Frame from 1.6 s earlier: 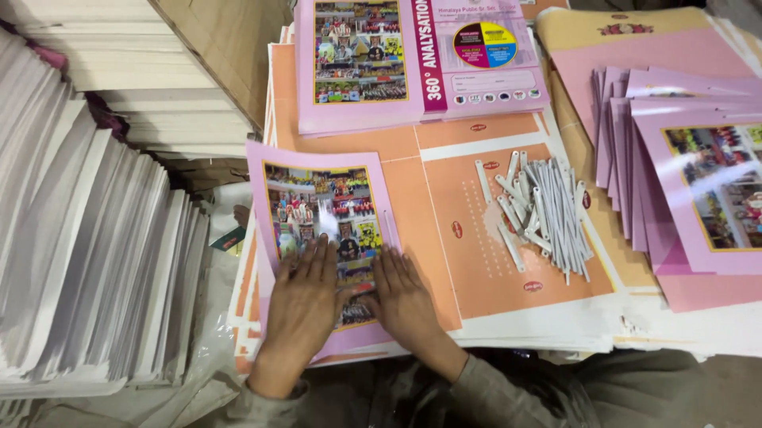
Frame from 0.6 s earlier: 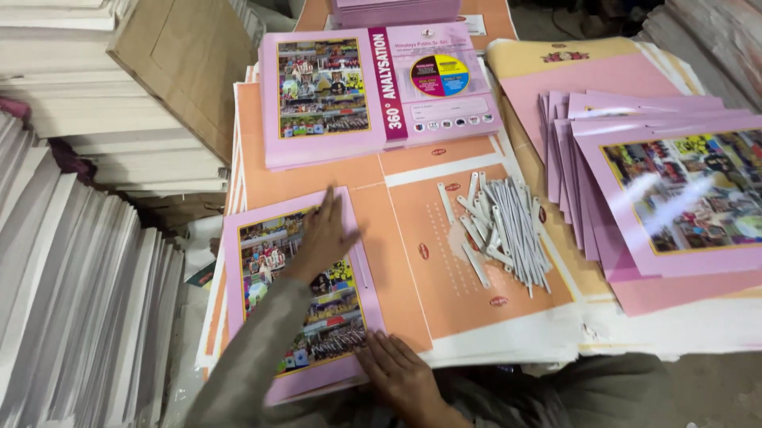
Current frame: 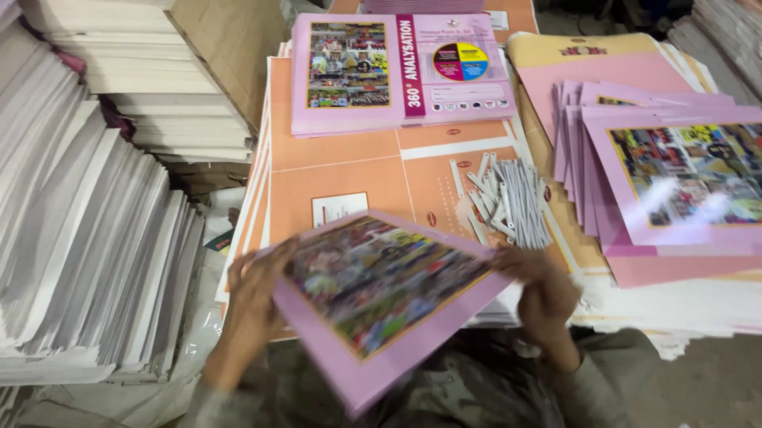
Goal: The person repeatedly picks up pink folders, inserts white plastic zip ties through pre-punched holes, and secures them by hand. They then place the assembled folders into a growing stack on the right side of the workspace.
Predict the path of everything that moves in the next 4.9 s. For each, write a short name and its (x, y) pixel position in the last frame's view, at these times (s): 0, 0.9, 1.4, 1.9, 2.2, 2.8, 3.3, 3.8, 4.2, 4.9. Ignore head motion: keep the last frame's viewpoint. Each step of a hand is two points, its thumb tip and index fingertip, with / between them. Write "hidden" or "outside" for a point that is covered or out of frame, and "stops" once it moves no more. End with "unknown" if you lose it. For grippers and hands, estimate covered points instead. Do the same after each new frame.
pink folder with photo collage: (381, 285) (682, 173) (697, 171) (668, 173) stops
pink folder with photo collage: (402, 69) (402, 69) (402, 69) (402, 69) (402, 69) (396, 67) (398, 71) (381, 218) (376, 216) (328, 209)
left hand: (294, 300)/(292, 251) (459, 252)/(445, 208) (370, 224)/(351, 200) (363, 215)/(347, 199) (366, 215)/(351, 199) (369, 212)/(355, 198) (321, 209)/(320, 191) (255, 295)/(245, 275) (338, 286)/(324, 253) (377, 368)/(378, 329)
right hand: (529, 266)/(512, 267) (699, 229)/(681, 200) (726, 222)/(709, 190) (422, 127)/(420, 106) (384, 133)/(391, 108) (405, 127)/(399, 116) (428, 140)/(438, 136) (472, 230)/(483, 215) (465, 256)/(470, 253) (362, 297)/(337, 267)

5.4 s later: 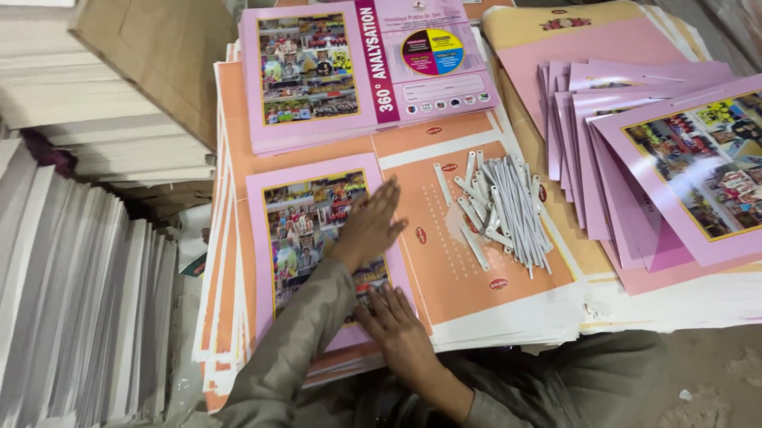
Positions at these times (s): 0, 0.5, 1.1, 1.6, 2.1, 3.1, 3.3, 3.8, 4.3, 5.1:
thin white plastic tie: hidden hidden hidden (502, 203) (423, 202) hidden hidden (405, 207) (388, 205) (367, 234)
left hand: (405, 220)/(395, 188) (378, 185)/(356, 162) (284, 242)/(251, 213) (292, 254)/(266, 220) (294, 252)/(275, 220) (293, 254)/(271, 220) (291, 255)/(269, 222) (292, 257)/(272, 223) (293, 255)/(273, 223) (296, 257)/(279, 223)
right hand: (378, 331)/(359, 304) (460, 287)/(457, 270) (518, 219)/(528, 217) (514, 201)/(504, 183) (466, 209)/(438, 195) (434, 211)/(427, 204) (431, 214)/(430, 214) (428, 228)/(429, 216) (415, 211)/(400, 203) (391, 209)/(396, 202)

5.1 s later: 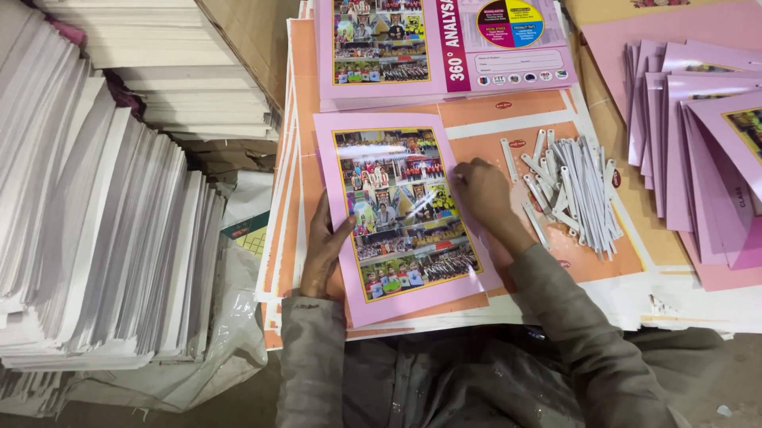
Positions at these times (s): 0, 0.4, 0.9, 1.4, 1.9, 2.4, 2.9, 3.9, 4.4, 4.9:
pink folder with photo collage: (405, 214) (407, 213) (409, 214) (387, 228) (391, 225) (388, 224) (389, 224) (453, 235) (462, 228) (461, 230)
thin white plastic tie: (424, 203) (467, 185) (494, 213) (471, 226) (456, 233) (451, 222) (450, 226) (450, 218) (451, 215) (456, 212)
left hand: (357, 218)/(341, 184) (358, 220)/(343, 187) (366, 227)/(354, 194) (344, 230)/(317, 179) (345, 228)/(317, 162) (343, 228)/(333, 176) (344, 221)/(332, 178) (482, 263)/(447, 191) (451, 191)/(432, 161) (450, 188)/(436, 153)
right hand: (452, 179)/(456, 174) (471, 193)/(471, 186) (464, 180)/(463, 180) (465, 211)/(456, 205) (460, 234)/(450, 217) (454, 232)/(453, 216) (449, 238)/(455, 229) (511, 241)/(512, 235) (558, 288)/(559, 267) (474, 251)/(472, 244)

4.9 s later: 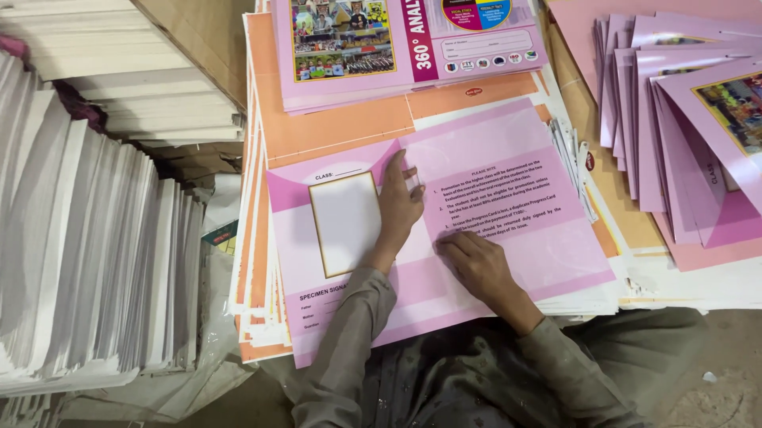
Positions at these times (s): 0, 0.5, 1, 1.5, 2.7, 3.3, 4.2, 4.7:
pink folder with photo collage: (431, 232) (432, 229) (431, 232) (433, 232) (429, 231) (388, 243) (383, 242) (388, 237)
thin white plastic tie: (425, 214) (427, 212) (436, 225) (435, 220) (433, 219) (394, 238) (399, 234) (404, 231)
flat white plastic fastener bar: hidden hidden hidden hidden hidden hidden (441, 188) (396, 196)
left hand: (421, 188)/(404, 153) (427, 191)/(410, 154) (415, 197)/(407, 160) (401, 187)/(397, 161) (427, 197)/(427, 185) (375, 201)/(376, 196) (387, 201)/(391, 194) (388, 198)/(389, 193)
right hand: (442, 255)/(440, 247) (442, 253)/(444, 246) (438, 242)/(446, 234) (420, 191)/(416, 183) (439, 244)/(443, 233) (463, 254)/(457, 242) (444, 203)/(453, 198) (399, 207)/(406, 202)

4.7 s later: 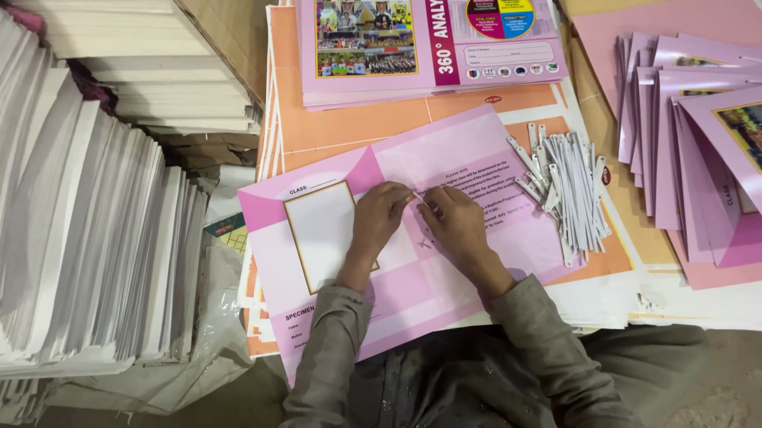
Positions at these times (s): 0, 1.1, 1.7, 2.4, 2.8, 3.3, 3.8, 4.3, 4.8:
flat white plastic fastener bar: (418, 196) (420, 224) (418, 223) (416, 222) (412, 225) (411, 225) (413, 226) stops
left hand: (408, 198)/(409, 193) (419, 247)/(417, 236) (424, 244)/(423, 244) (427, 244)/(414, 230) (417, 247)/(403, 219) (419, 248)/(402, 203) (419, 247)/(403, 204) (413, 241)/(401, 205) (406, 222)/(401, 194)
right hand: (420, 208)/(428, 204) (414, 214)/(415, 204) (413, 210)/(412, 204) (412, 213)/(413, 201) (420, 236)/(413, 213) (424, 242)/(418, 222) (420, 203)/(405, 197) (412, 222)/(407, 205) (409, 216)/(407, 204)

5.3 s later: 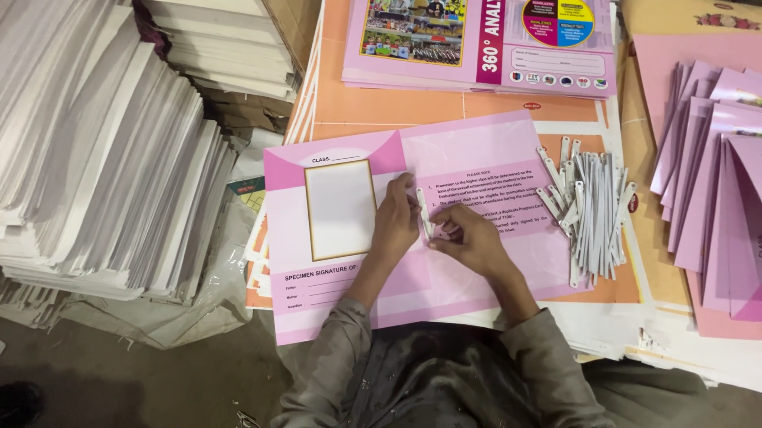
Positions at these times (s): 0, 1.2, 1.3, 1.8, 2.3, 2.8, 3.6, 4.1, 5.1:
pink folder with photo collage: (417, 224) (418, 225) (417, 221) (420, 223) (420, 221) (421, 224) (419, 227) (358, 242) (427, 230)
thin white plastic tie: (425, 215) (425, 215) (426, 213) (427, 214) (427, 214) (428, 216) (428, 212) (366, 229) (366, 229)
flat white plastic fastener bar: (425, 214) (425, 215) (426, 213) (427, 214) (427, 214) (428, 216) (428, 211) (366, 229) hidden
left hand: (418, 210)/(411, 179) (420, 214)/(417, 184) (418, 211)/(417, 182) (416, 210)/(418, 184) (421, 214)/(421, 184) (428, 230)/(424, 195) (431, 236)/(420, 201) (318, 265)/(299, 236) (344, 258)/(353, 245)
right hand: (433, 246)/(437, 221) (427, 218)/(433, 211) (427, 214)/(432, 210) (432, 220)/(429, 211) (431, 218)/(429, 212) (431, 215)/(434, 197) (443, 210)/(445, 198) (472, 281)/(490, 247) (400, 277)/(410, 234)

